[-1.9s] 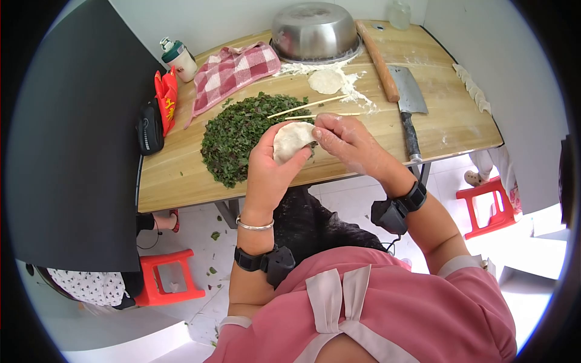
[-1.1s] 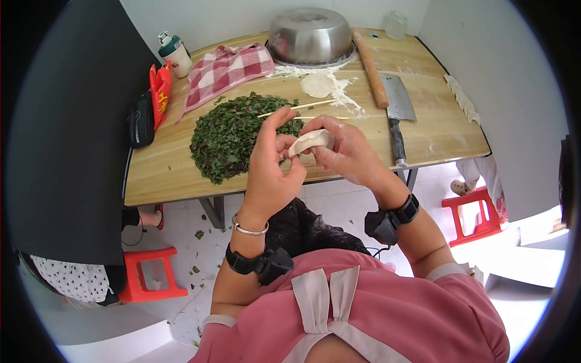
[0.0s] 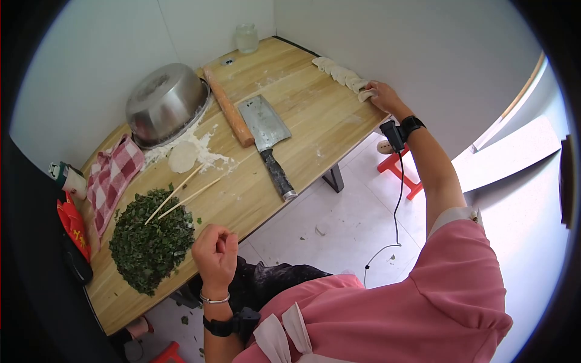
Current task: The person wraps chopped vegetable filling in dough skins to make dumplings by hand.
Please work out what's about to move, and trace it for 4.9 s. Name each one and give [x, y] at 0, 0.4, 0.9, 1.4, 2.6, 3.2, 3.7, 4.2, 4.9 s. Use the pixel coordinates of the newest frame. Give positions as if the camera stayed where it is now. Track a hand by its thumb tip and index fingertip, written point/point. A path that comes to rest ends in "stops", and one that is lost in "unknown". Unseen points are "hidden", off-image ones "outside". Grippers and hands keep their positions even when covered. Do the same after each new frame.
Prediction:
dough skin / dumpling: [182, 157] [182, 157] [182, 157] [179, 158] [178, 131] [172, 199] [117, 237] [116, 257] [126, 264]
pair of wooden chopsticks: [182, 195] [182, 195] [182, 195] [182, 195] [182, 195] [182, 195] [179, 194] [179, 192] [149, 198]
left hand: [234, 233]/[228, 239] [234, 232]/[227, 237] [235, 237]/[230, 238] [226, 237]/[222, 239] [224, 238]/[221, 239] [140, 214]/[170, 183] [92, 257]/[98, 226] [102, 271]/[101, 248] [113, 277]/[111, 259]
right hand: [372, 94]/[367, 87] [371, 89]/[366, 83] [312, 68]/[306, 54] [176, 169]/[177, 159] [168, 120]/[169, 123] [176, 199]/[174, 196] [205, 191]/[189, 176] [199, 176]/[196, 171] [129, 210]/[137, 215]

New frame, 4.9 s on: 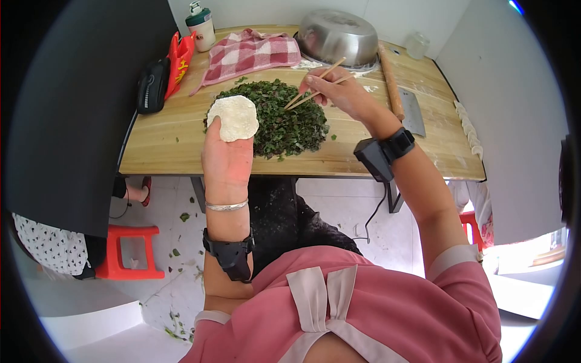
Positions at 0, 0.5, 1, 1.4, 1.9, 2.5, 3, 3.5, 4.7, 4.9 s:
dough skin / dumpling: [233, 118] [240, 118] [241, 119] [272, 114] [276, 112] [273, 113] [263, 114] [264, 114] [306, 112] [298, 104]
pair of wooden chopsticks: [317, 88] [332, 96] [340, 85] [336, 75] [332, 85] [336, 90] [347, 76] [328, 97] [369, 82] [369, 82]
left hand: [217, 116]/[228, 101] [216, 114]/[233, 98] [216, 114]/[233, 101] [246, 101]/[271, 90] [253, 102]/[276, 92] [247, 104]/[270, 93] [238, 107]/[259, 95] [239, 108]/[261, 96] [309, 128]/[310, 115] [304, 120]/[305, 100]
right hand: [306, 79]/[302, 89] [328, 84]/[318, 94] [340, 69]/[329, 80] [340, 55]/[326, 67] [332, 69]/[319, 77] [338, 71]/[326, 84] [354, 58]/[341, 67] [341, 90]/[331, 97] [316, 104]/[318, 100] [315, 111]/[315, 105]

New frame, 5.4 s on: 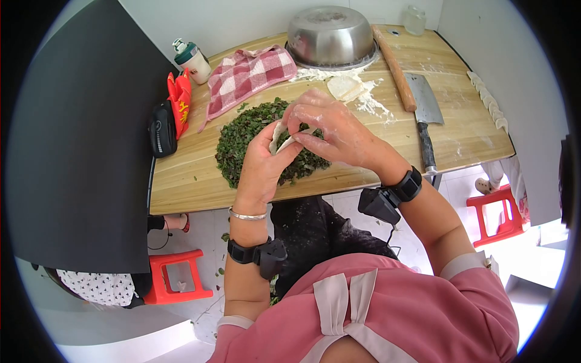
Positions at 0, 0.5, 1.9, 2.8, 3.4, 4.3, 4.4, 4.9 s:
dough skin / dumpling: [284, 138] [286, 134] [288, 131] [295, 137] [302, 139] [309, 140] stops
left hand: [300, 142]/[299, 123] [293, 139]/[293, 119] [287, 135]/[293, 122] [300, 139]/[302, 125] [300, 140]/[302, 125] [309, 147]/[309, 126] [309, 147]/[309, 127] [306, 143]/[307, 126]
right hand: [300, 138]/[298, 127] [314, 146]/[306, 125] [308, 135]/[319, 130] [306, 143]/[314, 135] [312, 141]/[320, 136] [316, 147]/[319, 128] [315, 149]/[317, 130] [315, 151]/[312, 134]

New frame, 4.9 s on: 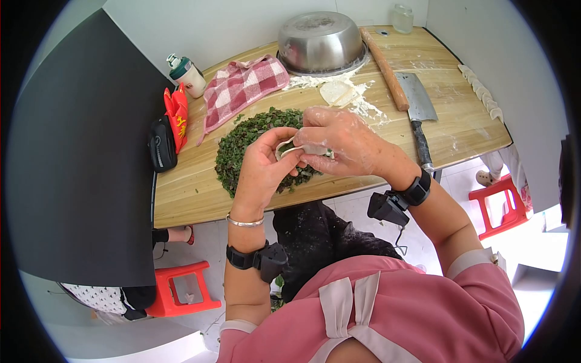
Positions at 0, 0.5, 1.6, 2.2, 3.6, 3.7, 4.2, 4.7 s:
dough skin / dumpling: [302, 150] [296, 147] [291, 133] [293, 147] [297, 162] [296, 162] [301, 167] [310, 171]
left hand: [300, 151]/[300, 134] [296, 147]/[299, 136] [294, 141]/[289, 121] [306, 143]/[298, 119] [308, 174]/[304, 145] [309, 173]/[304, 143] [310, 175]/[307, 151] [313, 179]/[311, 154]
right hand: [309, 157]/[305, 141] [309, 147]/[313, 131] [303, 135]/[309, 128] [304, 136]/[306, 136] [330, 179]/[332, 154] [331, 182]/[331, 159] [327, 178]/[343, 164] [331, 189]/[352, 174]

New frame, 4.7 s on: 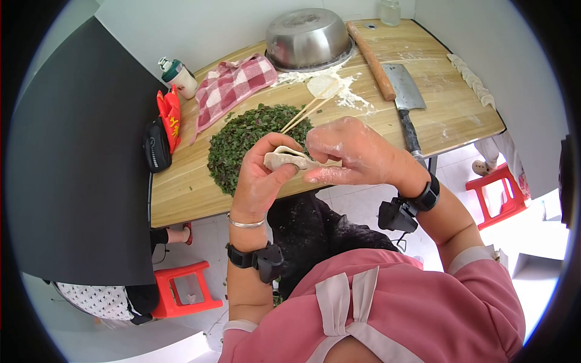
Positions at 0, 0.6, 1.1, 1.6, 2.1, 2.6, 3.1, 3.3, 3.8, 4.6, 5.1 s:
dough skin / dumpling: [292, 160] [307, 160] [309, 154] [307, 146] [309, 143] [319, 176] [316, 161] [315, 161] [309, 150] [303, 147] [303, 145]
left hand: [296, 168]/[294, 144] [314, 169]/[311, 150] [319, 160]/[318, 146] [317, 156]/[315, 138] [312, 149]/[314, 135] [322, 160]/[331, 155] [311, 144]/[320, 134] [310, 141]/[319, 131] [308, 148]/[313, 145] [308, 147]/[310, 142] [300, 143]/[307, 139]
right hand: [311, 175]/[333, 160] [323, 165]/[339, 154] [330, 161]/[332, 146] [323, 146]/[330, 137] [325, 136]/[331, 137] [308, 135]/[326, 142] [309, 131]/[322, 138] [310, 133]/[322, 135] [314, 135]/[317, 136] [316, 137]/[326, 141] [319, 138]/[331, 141]

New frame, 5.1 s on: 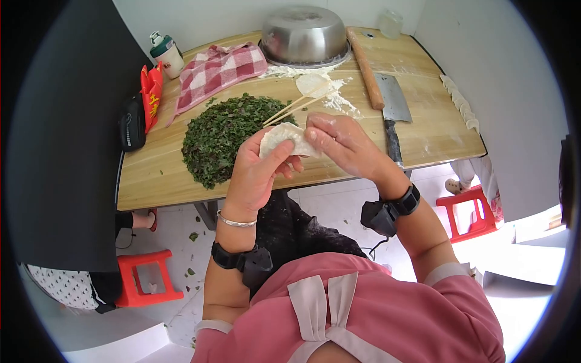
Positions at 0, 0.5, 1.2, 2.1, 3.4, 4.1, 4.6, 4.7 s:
dough skin / dumpling: [289, 141] [290, 140] [296, 134] [378, 126] [476, 129] hidden hidden hidden
round dough skin: [312, 84] [312, 84] [312, 84] [312, 84] [312, 84] [312, 83] [315, 66] [325, 62]
left hand: [287, 138]/[294, 134] [277, 129]/[292, 132] [291, 143]/[291, 123] [307, 159]/[300, 169] [323, 172]/[313, 173] [321, 180]/[309, 177] stops
right hand: [308, 135]/[319, 140] [314, 135]/[321, 141] [315, 148]/[321, 136] [382, 133]/[382, 120] [480, 127]/[482, 113] [316, 71]/[315, 67] [320, 62]/[324, 59] [330, 59]/[333, 58]

